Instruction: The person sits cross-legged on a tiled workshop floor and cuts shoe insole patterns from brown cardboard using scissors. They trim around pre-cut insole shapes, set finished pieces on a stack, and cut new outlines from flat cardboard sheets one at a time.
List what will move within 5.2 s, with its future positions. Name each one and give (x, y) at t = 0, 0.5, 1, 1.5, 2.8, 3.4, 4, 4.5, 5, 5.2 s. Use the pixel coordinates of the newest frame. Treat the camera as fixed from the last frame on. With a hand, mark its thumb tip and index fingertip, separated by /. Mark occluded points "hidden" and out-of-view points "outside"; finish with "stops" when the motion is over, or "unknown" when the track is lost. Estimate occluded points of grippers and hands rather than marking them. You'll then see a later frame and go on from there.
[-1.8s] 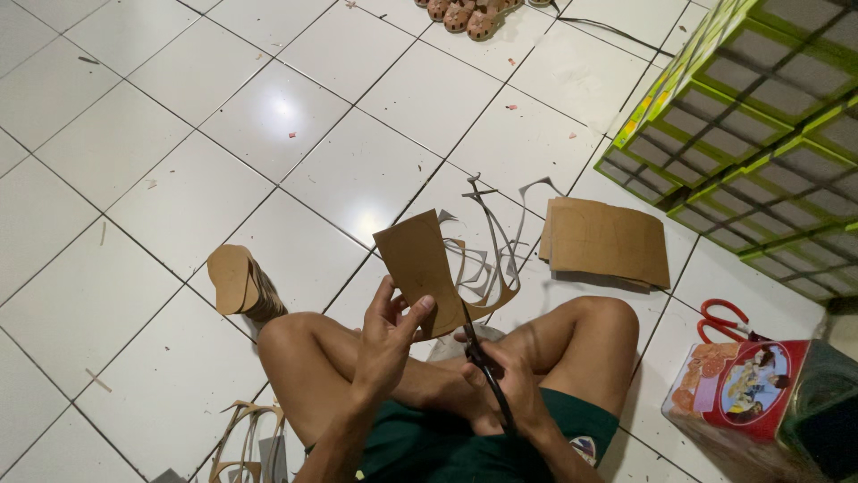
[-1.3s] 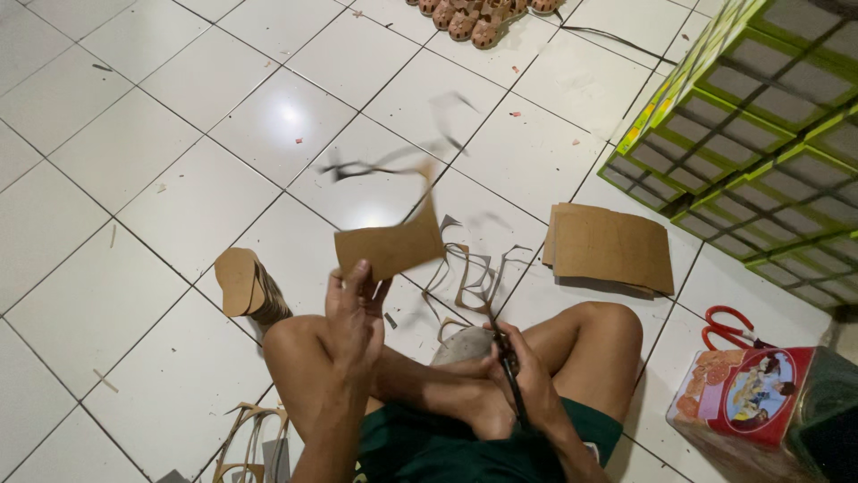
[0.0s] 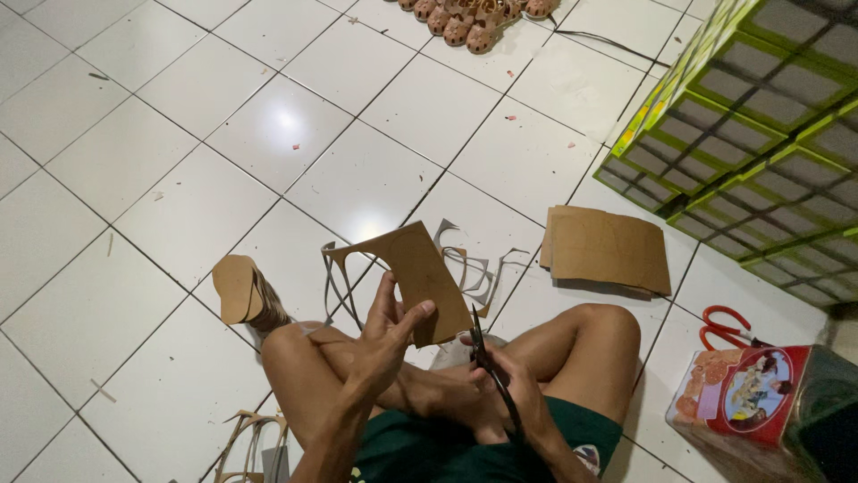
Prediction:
brown cardboard insole piece: (426, 282) (456, 341) (399, 262) (397, 274) (408, 282) (427, 296) (430, 299) (437, 311) stops
black scissors: (484, 357) (547, 311) (486, 365) (472, 366) (472, 366) (477, 366) (482, 370) (487, 372) stops
left hand: (430, 306)/(417, 271) (442, 347)/(430, 299) (412, 283)/(402, 263) (406, 298)/(394, 269) (419, 309)/(399, 275) (431, 316)/(422, 290) (435, 316)/(427, 291) (439, 322)/(429, 295) (446, 326)/(436, 301) (438, 317)/(426, 287)
right hand: (474, 369)/(465, 343) (514, 322)/(524, 296) (472, 375)/(471, 362) (458, 374)/(457, 354) (453, 372)/(458, 376) (458, 374)/(462, 372) (469, 374)/(466, 372) (468, 375)/(473, 377) (473, 382)/(486, 387) (471, 381)/(477, 390)

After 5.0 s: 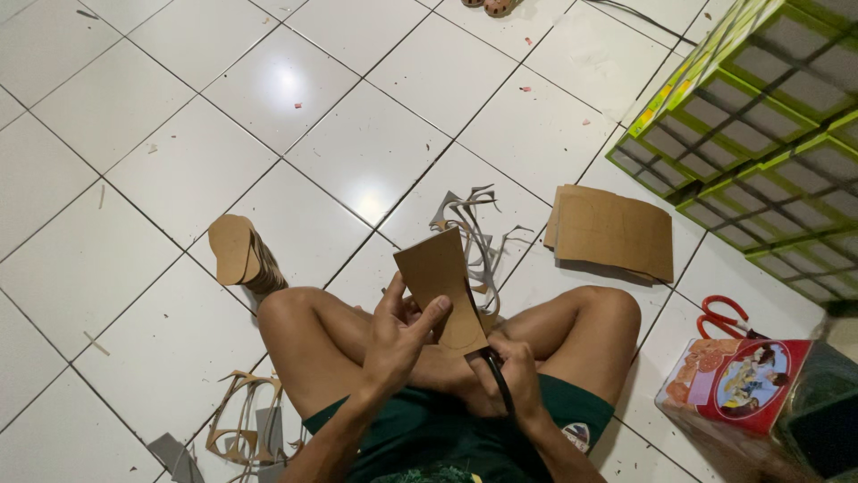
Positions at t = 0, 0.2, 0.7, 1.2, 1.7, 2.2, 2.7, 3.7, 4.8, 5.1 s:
brown cardboard insole piece: (441, 288) (438, 287) (433, 293) (447, 305) (449, 306) (458, 332) (457, 336) (454, 349) (445, 357) (440, 356)
left hand: (448, 299)/(438, 274) (440, 289)/(430, 259) (429, 282)/(426, 261) (446, 298)/(438, 270) (449, 298)/(439, 267) (455, 301)/(445, 273) (457, 304)/(450, 275) (461, 318)/(459, 291) (458, 314)/(455, 302) (459, 313)/(459, 304)
right hand: (470, 356)/(482, 361) (468, 355)/(474, 363) (465, 360)/(463, 350) (472, 356)/(462, 322) (473, 365)/(466, 335) (462, 353)/(465, 329) (462, 355)/(464, 332) (477, 348)/(476, 341) (472, 348)/(473, 341) (473, 348)/(475, 352)

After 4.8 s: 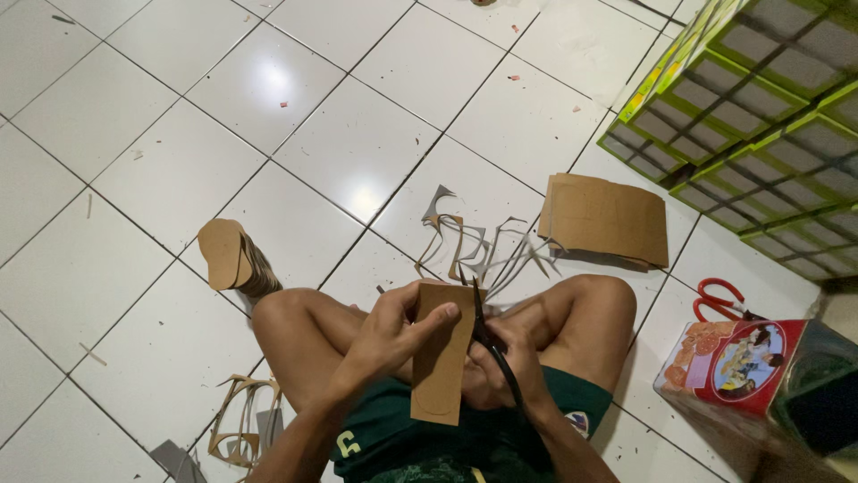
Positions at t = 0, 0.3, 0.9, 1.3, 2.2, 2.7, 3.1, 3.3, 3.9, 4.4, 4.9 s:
brown cardboard insole piece: (441, 353) (436, 352) (421, 320) (407, 297) (406, 301) (399, 297) (394, 282) stops
black scissors: (483, 334) (483, 333) (485, 322) (468, 302) (473, 303) (473, 307) (469, 310) (472, 307) (473, 315) stops
left hand: (452, 310)/(450, 298) (453, 308)/(454, 299) (421, 263)/(445, 253) (434, 276)/(409, 244) (434, 289)/(415, 249) (430, 286)/(419, 243) (427, 278)/(427, 262) (432, 284)/(440, 281) (426, 285)/(433, 284) (430, 287)/(439, 288) (429, 290)/(434, 299)
right hand: (468, 343)/(469, 336) (469, 342)/(472, 347) (472, 332)/(463, 317) (454, 307)/(449, 290) (458, 313)/(454, 305) (460, 318)/(455, 309) (452, 316)/(447, 310) (455, 311)/(452, 309) (458, 325)/(451, 318) (461, 319)/(456, 320) (462, 327)/(462, 333)

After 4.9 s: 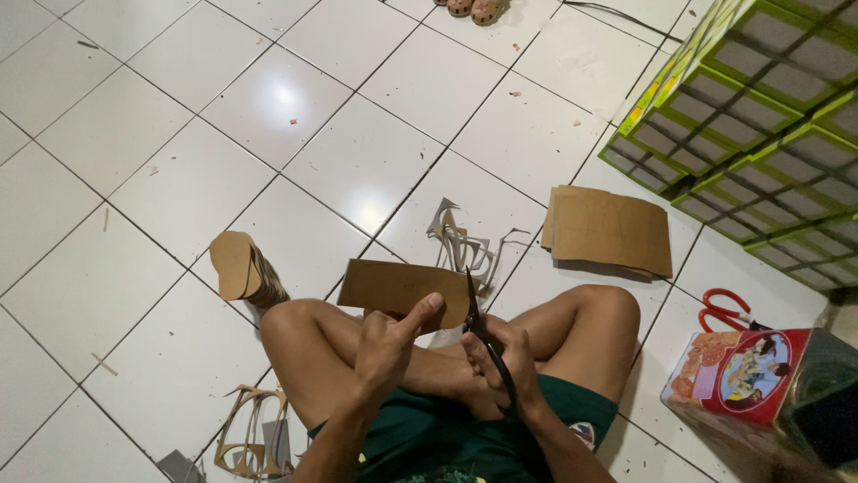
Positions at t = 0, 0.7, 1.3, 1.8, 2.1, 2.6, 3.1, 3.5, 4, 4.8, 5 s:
brown cardboard insole piece: (404, 291) (405, 277) (406, 279) (406, 278) (408, 277) (410, 273) (413, 280) (416, 282) (419, 284) (430, 297) (431, 299)
left hand: (432, 299)/(438, 308) (433, 294)/(436, 291) (432, 295)/(417, 294) (430, 296)/(420, 287) (428, 300)/(419, 284) (429, 294)/(425, 274) stops
right hand: (465, 336)/(466, 342) (461, 338)/(458, 333) (457, 332)/(453, 324) (461, 337)/(465, 348) (460, 339)/(469, 353) (459, 343)/(460, 337) (456, 341)/(459, 341) (459, 343)/(459, 341) (458, 348)/(463, 350) (460, 348)/(463, 339) (463, 349)/(465, 349)

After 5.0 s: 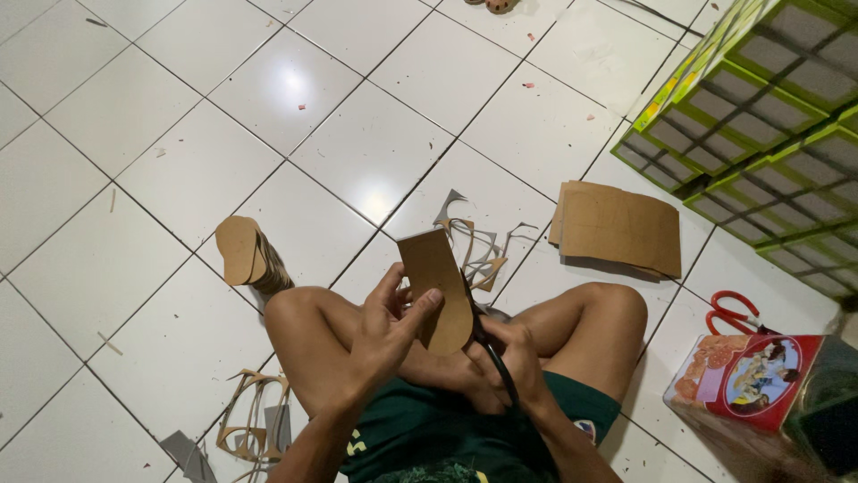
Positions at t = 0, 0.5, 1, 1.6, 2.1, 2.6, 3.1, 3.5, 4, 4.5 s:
brown cardboard insole piece: (437, 291) (434, 294) (448, 312) (448, 314) (462, 335) (460, 343) (452, 340) (445, 339) (436, 320) (418, 293)
black scissors: (480, 333) (480, 339) (488, 338) (488, 342) (496, 341) (493, 335) (491, 326) (493, 331) (494, 328) (475, 305)
left hand: (439, 291)/(435, 269) (431, 278)/(426, 251) (443, 291)/(440, 268) (445, 290)/(442, 263) (459, 304)/(462, 282) (464, 313)/(465, 281) (464, 310)/(455, 259) (463, 311)/(461, 257) (435, 269)/(448, 240) (442, 276)/(427, 250)
right hand: (467, 342)/(469, 342) (469, 348)/(468, 340) (478, 339)/(460, 314) (479, 344)/(466, 328) (474, 337)/(466, 313) (479, 336)/(469, 314) (481, 341)/(474, 324) (482, 342)/(475, 331) (480, 335)/(475, 326) (462, 316)/(462, 307)

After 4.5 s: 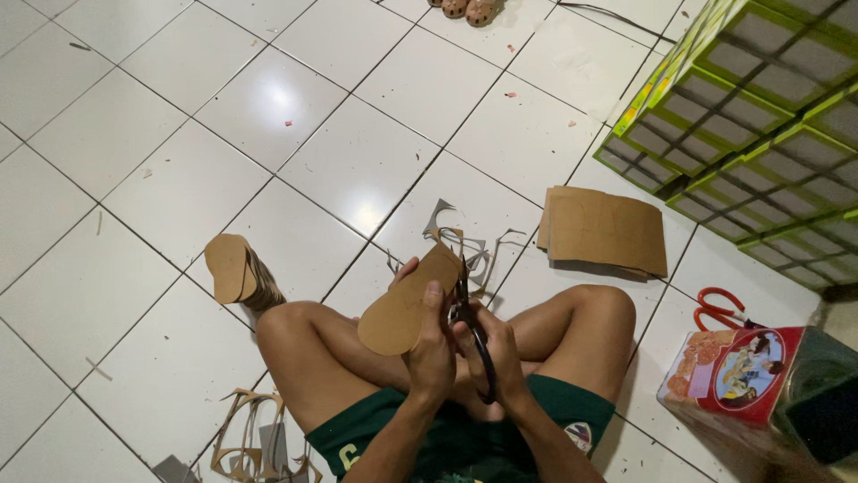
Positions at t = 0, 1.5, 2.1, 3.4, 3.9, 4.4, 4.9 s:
brown cardboard insole piece: (409, 303) (407, 307) (407, 303) (403, 296) (403, 287) (403, 290) (407, 294)
black scissors: (466, 313) (476, 320) (471, 313) (477, 326) (477, 328) (468, 322) (471, 323)
left hand: (432, 286)/(416, 261) (439, 300)/(434, 265) (441, 298)/(445, 284) (436, 302)/(441, 292) (434, 297)/(437, 277) (431, 300)/(434, 301) (435, 305)/(434, 303)
right hand: (453, 325)/(453, 316) (462, 330)/(457, 322) (455, 320)/(455, 321) (464, 336)/(456, 329) (461, 336)/(457, 332) stops

